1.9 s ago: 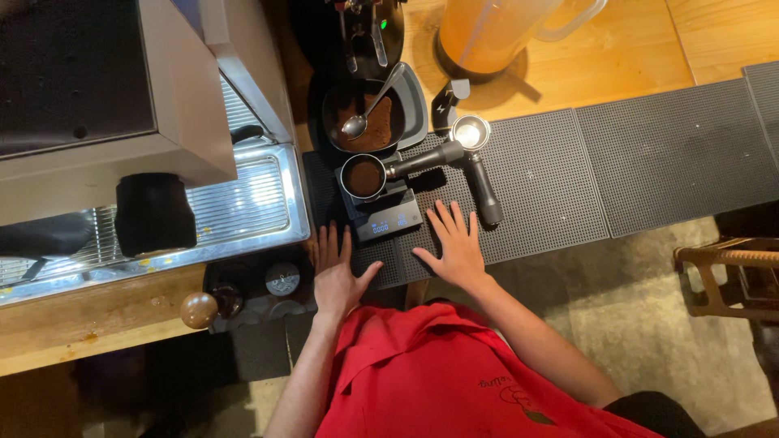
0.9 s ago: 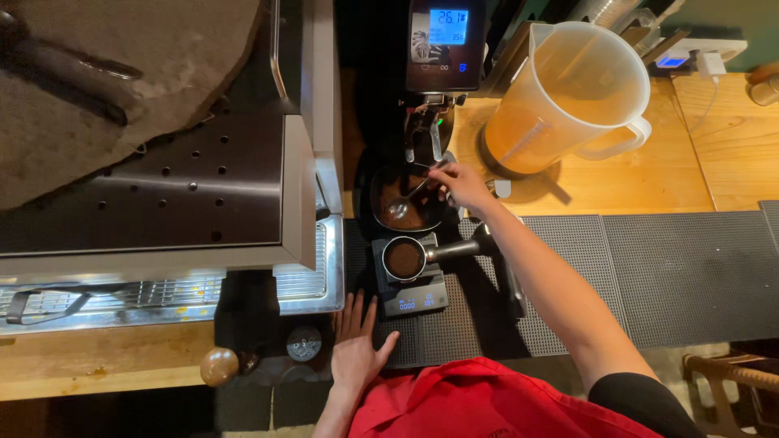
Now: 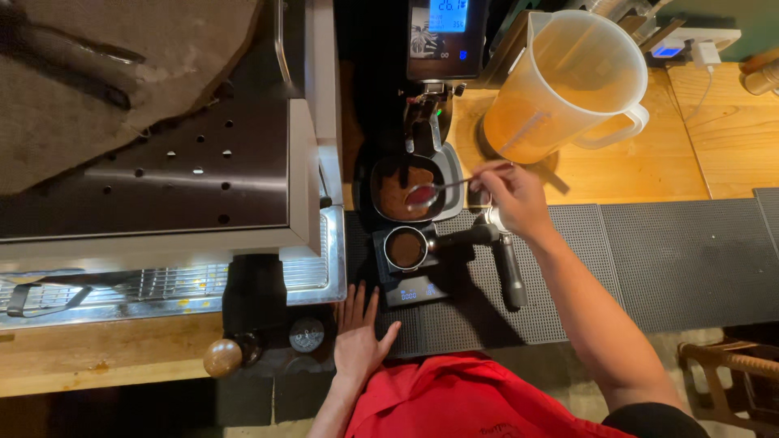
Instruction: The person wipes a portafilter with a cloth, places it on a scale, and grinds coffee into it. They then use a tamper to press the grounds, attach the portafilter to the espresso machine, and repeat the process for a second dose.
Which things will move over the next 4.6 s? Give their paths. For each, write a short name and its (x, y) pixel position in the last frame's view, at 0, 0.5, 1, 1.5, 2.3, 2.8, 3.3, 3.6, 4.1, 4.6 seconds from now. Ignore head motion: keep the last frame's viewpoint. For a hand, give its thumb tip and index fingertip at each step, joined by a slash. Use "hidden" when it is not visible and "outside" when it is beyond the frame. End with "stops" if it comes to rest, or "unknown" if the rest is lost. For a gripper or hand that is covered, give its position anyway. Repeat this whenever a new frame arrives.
black-handled portafilter: (435, 242) (435, 242) (437, 245) (428, 299) (308, 402) (311, 400) stops
metal spoon: (444, 186) (419, 198) stops
black dosing ring with silver rim: (405, 247) (405, 247) (405, 247) (397, 275) (283, 394) (365, 337) stops
round black coffee distributor: (307, 333) (307, 333) (307, 333) (307, 333) (307, 333) (307, 333) (302, 341) (291, 379) (294, 383) (302, 368)
left hand: (398, 323)/(376, 288) (401, 324)/(378, 291) (403, 324)/(380, 291) (371, 377)/(370, 354) (299, 414)/(300, 357) (369, 352)/(381, 303) (305, 370)/(307, 322) (285, 402)/(296, 357) (298, 402)/(306, 401) (306, 388)/(316, 354)
right hand: (482, 175)/(472, 176) (474, 188)/(483, 165) (442, 231)/(453, 238) (436, 307)/(453, 331) (303, 422)/(298, 437) (310, 423)/outside (316, 415)/(315, 429) stops

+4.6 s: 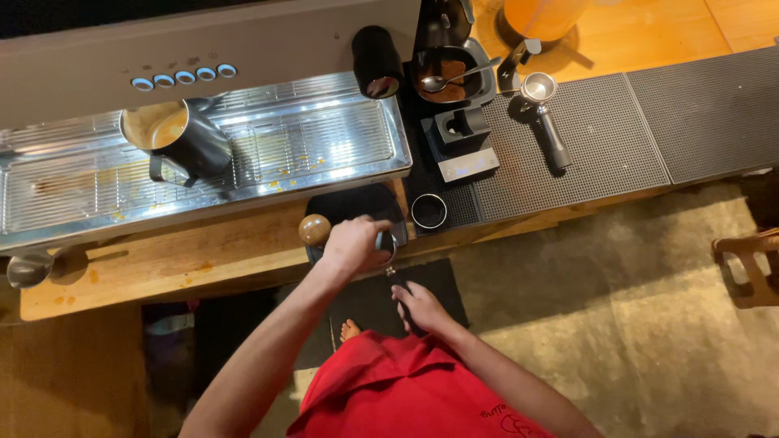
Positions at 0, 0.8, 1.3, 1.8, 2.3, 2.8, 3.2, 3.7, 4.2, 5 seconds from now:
black-handled portafilter: (392, 275) (387, 279) (384, 276) (380, 283) (382, 278) (389, 273) (402, 270) (236, 154) (215, 140) (209, 146)
round black coffee distributor: (381, 241) (378, 215) stops
tamper with round wooden handle: (315, 230) (313, 236) (370, 254) (371, 252) (372, 250) (305, 222) (315, 225) stops
dark metal milk pitcher: (178, 140) (178, 140) (178, 140) (178, 140) (178, 140) (178, 140) (178, 140) (183, 158) (165, 149) (233, 144)
left hand: (387, 256)/(390, 230) (386, 293)/(402, 304) (384, 291)/(399, 305) (380, 291)/(389, 308) (380, 288)/(394, 304) (391, 284)/(404, 283) (408, 289)/(417, 294) (182, 198)/(175, 187) (158, 180)/(163, 174) (240, 179)/(238, 167)
right hand: (395, 289)/(394, 302) (324, 263)/(304, 230) (375, 266)/(369, 252) (311, 265)/(328, 222) (379, 269)/(371, 239) (311, 238)/(304, 201) (414, 282)/(421, 291) (215, 182)/(221, 157) (198, 136)/(207, 127) (225, 154)/(181, 98)

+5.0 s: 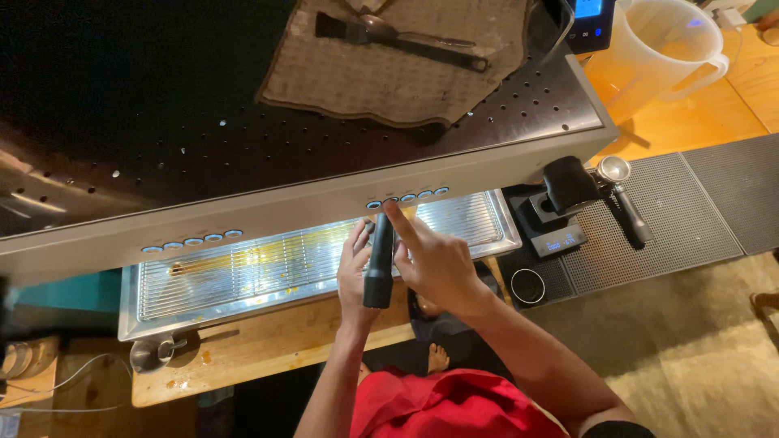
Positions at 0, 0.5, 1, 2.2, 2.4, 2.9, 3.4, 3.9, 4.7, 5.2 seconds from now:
black-handled portafilter: (623, 198) (623, 198) (623, 198) (603, 183) (581, 190) stops
black dosing ring with silver rim: (527, 286) (527, 286) (527, 286) (529, 282) (525, 288) (556, 197) stops
dark metal milk pitcher: (385, 229) (412, 221) stops
left hand: (394, 261)/(390, 249) (370, 266)/(367, 265) (598, 303)/(599, 272) (555, 289)/(543, 249) (540, 301)/(536, 259) (579, 206)/(560, 173) (572, 238)/(530, 213) (560, 272)/(523, 247) stops
right hand: (401, 242)/(383, 199) (461, 284)/(463, 254) (613, 300)/(618, 286) (600, 190)/(601, 183) (577, 195)/(582, 189) (602, 218)/(600, 211) (618, 202)/(614, 181) (605, 222)/(603, 218) (615, 245)/(605, 219) (590, 193)/(594, 202)

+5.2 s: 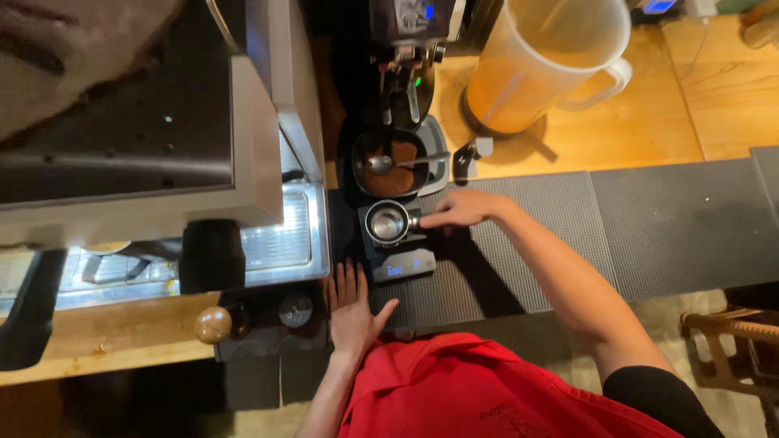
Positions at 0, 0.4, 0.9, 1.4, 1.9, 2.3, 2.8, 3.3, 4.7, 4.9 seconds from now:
black-handled portafilter: (420, 220) (418, 166) (402, 125) (408, 132) stops
black dosing ring with silver rim: (387, 221) (405, 125) (400, 82) stops
right hand: (418, 226)/(439, 231) (430, 186)/(421, 194) (402, 139)/(396, 149) (439, 199)/(433, 184) (426, 283)/(442, 245) (427, 284)/(443, 246) (428, 286)/(443, 248) (426, 285)/(444, 254) stops

